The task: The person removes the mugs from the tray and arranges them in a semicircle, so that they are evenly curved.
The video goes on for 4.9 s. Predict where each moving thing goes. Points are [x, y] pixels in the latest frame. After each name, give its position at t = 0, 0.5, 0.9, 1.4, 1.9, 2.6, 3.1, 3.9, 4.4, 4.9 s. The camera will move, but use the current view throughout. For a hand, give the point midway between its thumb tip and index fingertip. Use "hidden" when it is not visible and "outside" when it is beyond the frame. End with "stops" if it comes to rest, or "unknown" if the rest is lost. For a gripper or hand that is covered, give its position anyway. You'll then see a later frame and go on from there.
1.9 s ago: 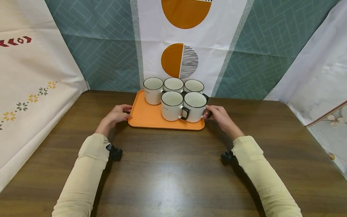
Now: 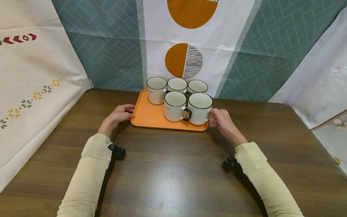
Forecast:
white mug with black handle: [200, 109] [207, 100] [217, 87] [228, 84] [231, 89] [224, 94] stops
right hand: [213, 114] [224, 104] [236, 93] [245, 90] [245, 95] [236, 99] [235, 100] [239, 95] [243, 94] [210, 104]

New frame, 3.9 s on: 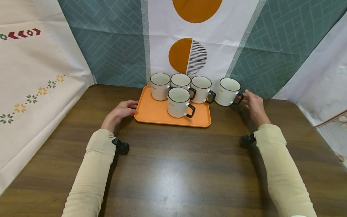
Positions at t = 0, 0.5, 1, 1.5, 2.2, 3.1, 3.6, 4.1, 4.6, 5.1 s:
white mug with black handle: [178, 102] [178, 102] [178, 102] [178, 102] [178, 103] [181, 106] [187, 104] [195, 92] [223, 71] [250, 70]
right hand: [243, 92] [248, 90] [214, 100] [192, 104] [186, 106] [192, 108] [200, 104] [212, 91] [242, 72] [269, 73]

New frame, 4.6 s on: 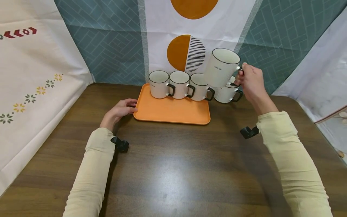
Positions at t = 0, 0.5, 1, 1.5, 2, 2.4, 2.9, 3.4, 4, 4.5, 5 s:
white mug with black handle: [222, 68] [249, 67] [261, 79] [259, 91] [249, 95] stops
right hand: [241, 69] [268, 70] [279, 80] [272, 93] [260, 97] [258, 100] [254, 100] [252, 100] [261, 94] [257, 84] [222, 89]

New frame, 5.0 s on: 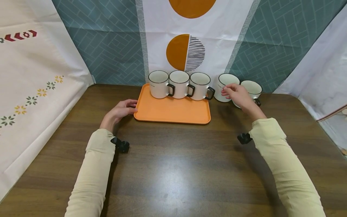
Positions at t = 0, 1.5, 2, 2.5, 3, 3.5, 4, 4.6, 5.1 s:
white mug with black handle: [200, 86] [199, 86] [200, 86] [206, 80] [219, 73] [257, 62] [283, 71] [284, 91] [273, 104]
right hand: [222, 88] [206, 89] [207, 89] [216, 84] [232, 76] [273, 66] [301, 76] [299, 96] [287, 108]

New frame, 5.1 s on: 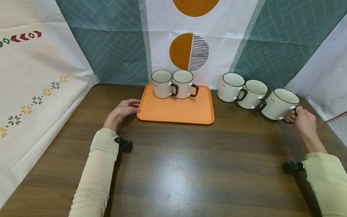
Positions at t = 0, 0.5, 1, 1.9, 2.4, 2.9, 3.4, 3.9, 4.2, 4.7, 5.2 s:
white mug with black handle: [280, 104] [275, 106] [272, 108] [270, 109] stops
right hand: [294, 109] [282, 113] [271, 115] [263, 115] [264, 116] [273, 103] [241, 92] [209, 87] [199, 83] [189, 89] [191, 89]

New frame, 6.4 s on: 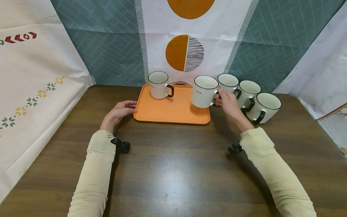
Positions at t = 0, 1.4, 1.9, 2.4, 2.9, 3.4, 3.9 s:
white mug with black handle: [204, 92] [275, 101] [289, 114] [285, 123] [276, 127] [271, 128] [265, 127]
right hand: [217, 93] [301, 108] [315, 121] [312, 132] [300, 137] [283, 144] [263, 145]

